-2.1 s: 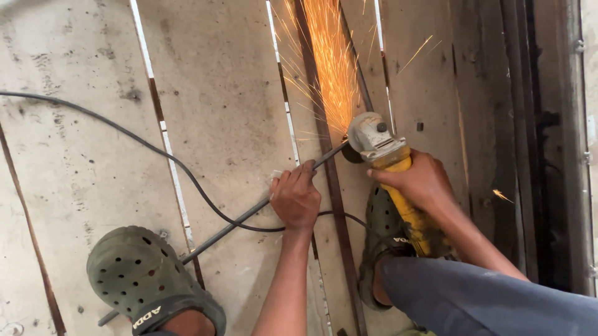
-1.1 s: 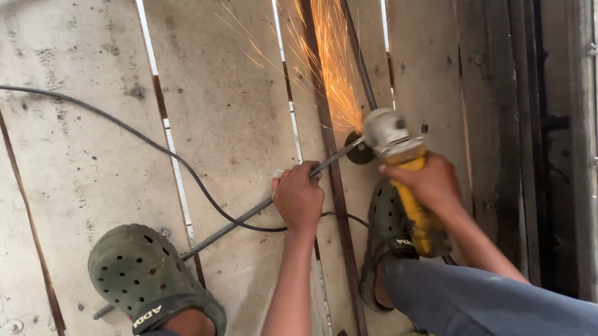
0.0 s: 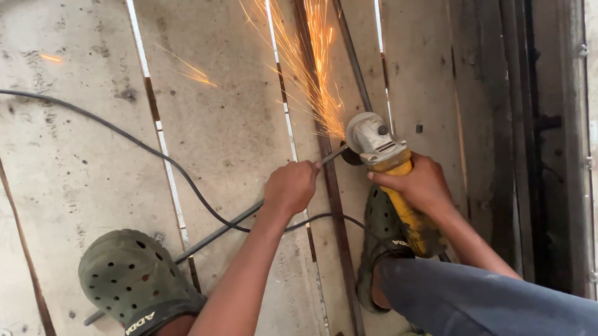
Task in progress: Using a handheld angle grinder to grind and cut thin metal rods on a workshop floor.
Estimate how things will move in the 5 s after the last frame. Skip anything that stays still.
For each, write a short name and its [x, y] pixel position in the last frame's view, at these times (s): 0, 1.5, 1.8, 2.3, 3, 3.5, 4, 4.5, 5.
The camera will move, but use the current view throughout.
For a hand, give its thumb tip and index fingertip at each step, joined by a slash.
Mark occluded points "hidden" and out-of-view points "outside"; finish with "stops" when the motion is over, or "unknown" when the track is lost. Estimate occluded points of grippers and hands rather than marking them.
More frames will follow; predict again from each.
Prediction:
yellow angle grinder: [392, 177] [396, 183] [398, 180] [403, 178] [411, 177] [420, 191] [385, 199] [390, 204] [389, 197]
thin metal rod: [222, 231] [224, 233] [224, 232] [225, 231] [224, 231] [257, 219] stops
left hand: [318, 163]/[308, 180] [323, 169]/[315, 179] [323, 170]/[316, 178] [324, 172]/[316, 178] [315, 178]/[312, 168] [383, 238]/[386, 234] [427, 247]/[386, 212] [424, 250]/[389, 217] [430, 236]/[396, 204]
right hand: [376, 174]/[392, 165] [379, 178]/[398, 169] [379, 175]/[397, 168] [376, 180]/[394, 173] [386, 178]/[400, 177] [407, 189]/[416, 186] [374, 211]/[382, 193] [381, 211]/[383, 191] [380, 209]/[383, 189]

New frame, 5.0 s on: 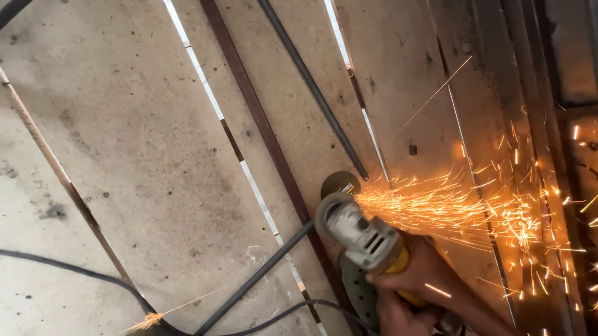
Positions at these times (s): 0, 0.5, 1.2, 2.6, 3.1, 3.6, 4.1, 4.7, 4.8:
yellow angle grinder: [383, 254] [381, 255] [379, 262] [373, 258] [371, 264] [374, 259] [375, 254] [370, 258] [378, 252]
thin metal rod: [257, 275] [257, 275] [270, 259] [262, 265] [260, 269] [261, 265] stops
left hand: [439, 302]/[394, 255] [434, 301]/[393, 254] [271, 255]/[259, 254] [270, 267]/[264, 261] [269, 268]/[265, 267] [268, 265]/[266, 264] stops
right hand: [373, 281]/[375, 245] [373, 278]/[374, 241] [365, 286]/[370, 240] [365, 279]/[365, 236] [364, 284]/[363, 246] [363, 279]/[365, 247] [361, 277]/[362, 242] [361, 281]/[363, 240] [362, 284]/[362, 242]

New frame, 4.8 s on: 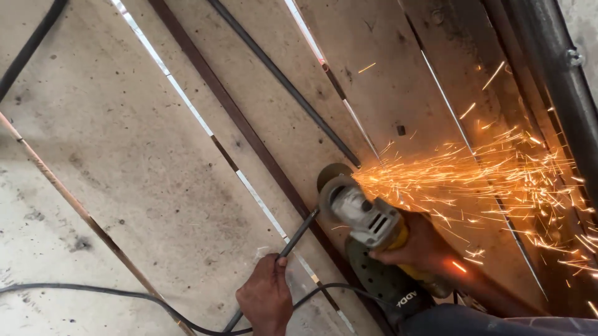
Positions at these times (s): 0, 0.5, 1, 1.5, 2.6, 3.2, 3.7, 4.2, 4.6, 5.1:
right hand: [375, 264]/[370, 223] [372, 264]/[372, 223] [376, 261]/[370, 227] [376, 257]/[373, 229] [376, 257]/[374, 226] [375, 257]/[375, 226] [378, 252]/[375, 224] stops

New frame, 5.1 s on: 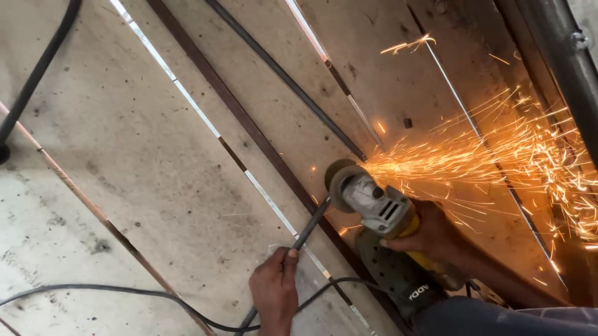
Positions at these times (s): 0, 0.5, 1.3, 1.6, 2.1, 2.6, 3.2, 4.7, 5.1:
yellow angle grinder: [397, 219] [397, 217] [386, 232] [391, 227] [392, 222] [386, 229] [385, 229] [391, 221] [395, 219]
left hand: [289, 248]/[290, 257] [290, 245]/[293, 260] [299, 253]/[295, 251] [296, 254]/[289, 247] [297, 253]/[292, 245] [296, 252]/[291, 243] [297, 249]/[293, 240] stops

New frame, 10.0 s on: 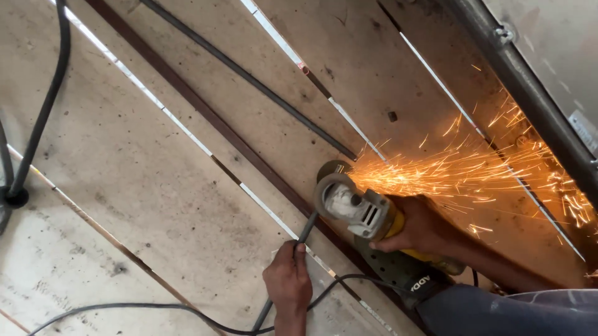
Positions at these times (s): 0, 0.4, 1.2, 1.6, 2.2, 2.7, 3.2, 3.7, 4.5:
yellow angle grinder: [381, 220] [389, 211] [385, 218] [391, 214] [385, 216] [389, 212] [382, 221] [388, 213] [390, 211]
left hand: [301, 245]/[301, 247] [299, 244]/[299, 247] [300, 245]/[304, 261] [298, 243]/[305, 260] [296, 247]/[296, 244] [299, 249]/[299, 248] [298, 246]/[301, 251] [295, 244]/[298, 257] [296, 243]/[304, 263]
right hand: [377, 249]/[374, 214] [379, 246]/[378, 218] [379, 249]/[372, 203] [381, 246]/[376, 215] [378, 244]/[375, 212] [378, 248]/[376, 207] [376, 246]/[376, 215] stops

